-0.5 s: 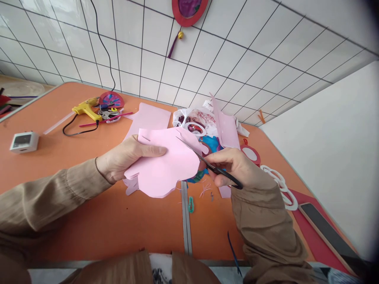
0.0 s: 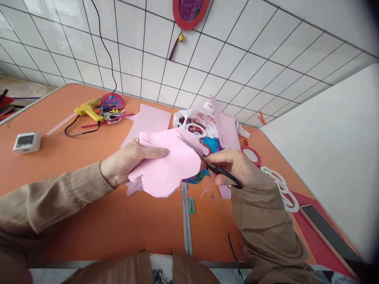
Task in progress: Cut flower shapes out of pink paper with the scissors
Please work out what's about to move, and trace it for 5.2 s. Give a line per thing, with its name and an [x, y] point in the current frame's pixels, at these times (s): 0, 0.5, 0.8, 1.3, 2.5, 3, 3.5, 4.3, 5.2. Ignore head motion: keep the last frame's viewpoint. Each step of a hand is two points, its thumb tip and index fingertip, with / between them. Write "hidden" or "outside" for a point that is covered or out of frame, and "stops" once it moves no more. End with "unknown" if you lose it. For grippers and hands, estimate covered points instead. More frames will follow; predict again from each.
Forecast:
left hand: [174, 151]/[179, 144] [170, 151]/[176, 149] [174, 152]/[178, 145] [175, 151]/[180, 147] [174, 151]/[176, 150] [174, 149]/[176, 151] [174, 151]/[177, 145] [169, 149]/[171, 142] [169, 150]/[171, 143]
right hand: [210, 187]/[208, 177] [215, 186]/[203, 175] [222, 188]/[204, 177] [226, 188]/[200, 178] [212, 180]/[195, 171] [212, 179]/[198, 172] [209, 180]/[195, 171] [196, 176]/[191, 174] [193, 175]/[192, 175]

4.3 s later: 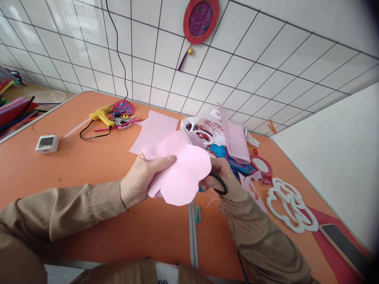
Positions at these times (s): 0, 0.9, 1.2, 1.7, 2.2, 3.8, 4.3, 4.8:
pink paper flower cutout: [178, 168] [178, 168] [178, 168] [179, 168] [179, 170] [181, 175] stops
black-handled scissors: [211, 173] [212, 172] [212, 172] [212, 172] [214, 172] hidden [218, 173] [219, 175]
left hand: [178, 156]/[180, 148] [178, 156]/[179, 149] [178, 156]/[180, 149] [178, 156]/[180, 151] [180, 157]/[183, 152] [185, 161]/[186, 156] stops

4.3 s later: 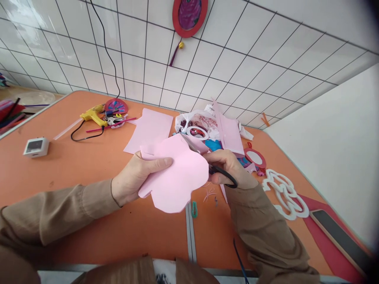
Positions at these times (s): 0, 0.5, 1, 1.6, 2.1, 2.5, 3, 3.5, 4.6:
left hand: [177, 159]/[180, 152] [176, 160]/[180, 152] [176, 160]/[181, 153] [177, 161]/[180, 154] [177, 161]/[181, 152] [177, 161]/[180, 153] [178, 160]/[181, 154] [177, 161]/[180, 158] [179, 163]/[189, 146]
right hand: [213, 182]/[196, 172] [222, 186]/[203, 180] [216, 187]/[193, 173] [215, 188]/[194, 174] [211, 185]/[194, 173] [212, 186]/[197, 175] [216, 189]/[192, 172] [211, 186]/[192, 172] [214, 187]/[190, 169]

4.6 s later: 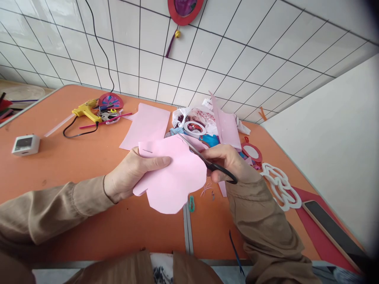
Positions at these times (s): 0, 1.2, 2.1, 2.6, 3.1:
left hand: [175, 158]/[185, 141] [177, 159]/[180, 150] [177, 160]/[179, 150] [175, 157]/[176, 151] [176, 155]/[176, 149]
right hand: [211, 182]/[186, 164] [210, 187]/[199, 172] [210, 181]/[193, 170] unknown

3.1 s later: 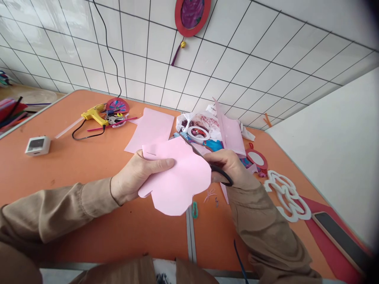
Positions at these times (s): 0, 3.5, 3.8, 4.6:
pink paper flower cutout: [176, 174] [171, 190] stops
black-handled scissors: [211, 166] [153, 221] stops
left hand: [181, 160]/[181, 154] [182, 185]/[181, 174] [182, 185]/[181, 174] [181, 180]/[179, 172]

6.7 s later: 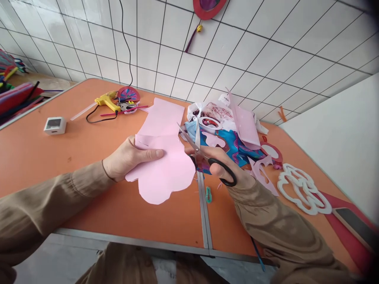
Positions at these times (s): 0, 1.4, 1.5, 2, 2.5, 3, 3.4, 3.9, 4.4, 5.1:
black-handled scissors: [203, 154] [195, 159] stops
right hand: [211, 168]/[182, 155] [201, 173]/[195, 175] [205, 170]/[192, 173] [181, 173]/[190, 173] [178, 175]/[183, 171] [179, 174]/[186, 173] [180, 175]/[186, 174] [179, 175]/[185, 173] [179, 176]/[183, 174] [182, 173]/[183, 171]

